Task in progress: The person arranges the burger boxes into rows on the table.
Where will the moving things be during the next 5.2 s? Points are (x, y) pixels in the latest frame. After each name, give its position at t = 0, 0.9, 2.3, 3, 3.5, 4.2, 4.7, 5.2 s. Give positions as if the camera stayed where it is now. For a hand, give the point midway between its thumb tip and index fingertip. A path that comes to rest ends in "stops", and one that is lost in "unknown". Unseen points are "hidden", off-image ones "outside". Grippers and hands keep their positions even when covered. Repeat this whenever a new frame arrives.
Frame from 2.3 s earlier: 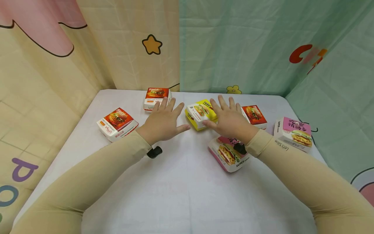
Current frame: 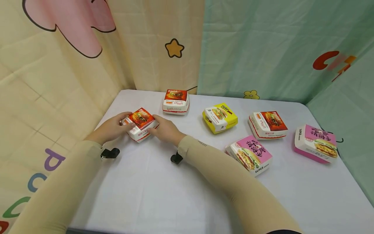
red and white burger box: (140, 125) (146, 125) (163, 136) (166, 140) (167, 140) (167, 140) stops
left hand: (131, 118) (138, 120) (154, 130) (159, 134) stops
right hand: (148, 122) (153, 120) (169, 129) (173, 133) (173, 133) (173, 133) (175, 132) (176, 130)

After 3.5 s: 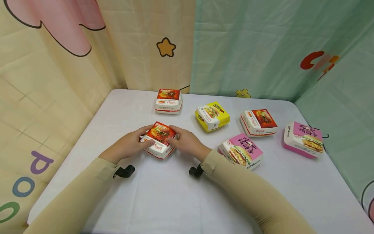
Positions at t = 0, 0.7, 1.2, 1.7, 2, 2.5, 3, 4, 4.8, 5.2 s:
left hand: (152, 134) (153, 134) (153, 134) (154, 135) (155, 134) (154, 134) (154, 135) (154, 134) (146, 115) (148, 105)

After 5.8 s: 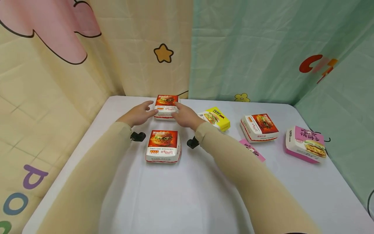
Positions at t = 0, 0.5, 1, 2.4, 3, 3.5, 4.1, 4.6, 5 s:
red and white burger box: (167, 107) (166, 107) (166, 108) (166, 115) stops
left hand: (154, 106) (156, 106) (155, 107) (155, 113) stops
right hand: (171, 107) (170, 108) (170, 109) (172, 113) stops

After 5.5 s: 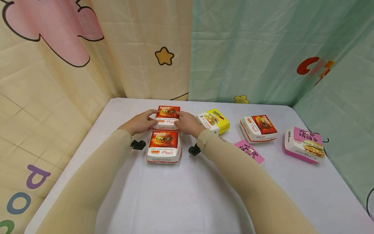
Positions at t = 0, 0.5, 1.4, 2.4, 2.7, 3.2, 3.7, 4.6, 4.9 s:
left hand: (157, 117) (157, 117) (155, 114) (189, 107) (201, 112) (205, 115) (204, 119) stops
right hand: (174, 117) (174, 117) (175, 115) (212, 108) (220, 114) (222, 120) (221, 123) stops

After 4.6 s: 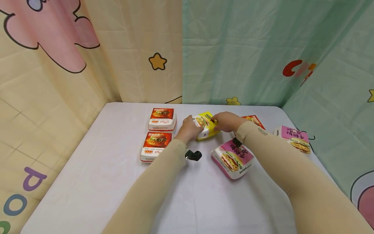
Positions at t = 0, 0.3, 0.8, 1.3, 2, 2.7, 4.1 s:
yellow burger box: (206, 125) (206, 125) (204, 125) (203, 125) (201, 125) (200, 124) (197, 122)
right hand: (212, 125) (211, 125) (211, 124) (208, 123) (206, 124) (204, 122) (203, 120)

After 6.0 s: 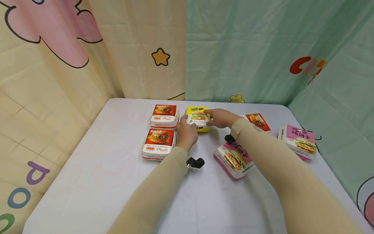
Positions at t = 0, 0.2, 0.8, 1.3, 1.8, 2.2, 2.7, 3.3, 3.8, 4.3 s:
left hand: (190, 119) (189, 119) (190, 119) (189, 119) (190, 117) (192, 114) (199, 113) (215, 122) (229, 134) (235, 145)
right hand: (204, 118) (204, 118) (204, 118) (206, 118) (209, 116) (212, 117) (213, 119) (220, 126) (230, 132) (235, 140)

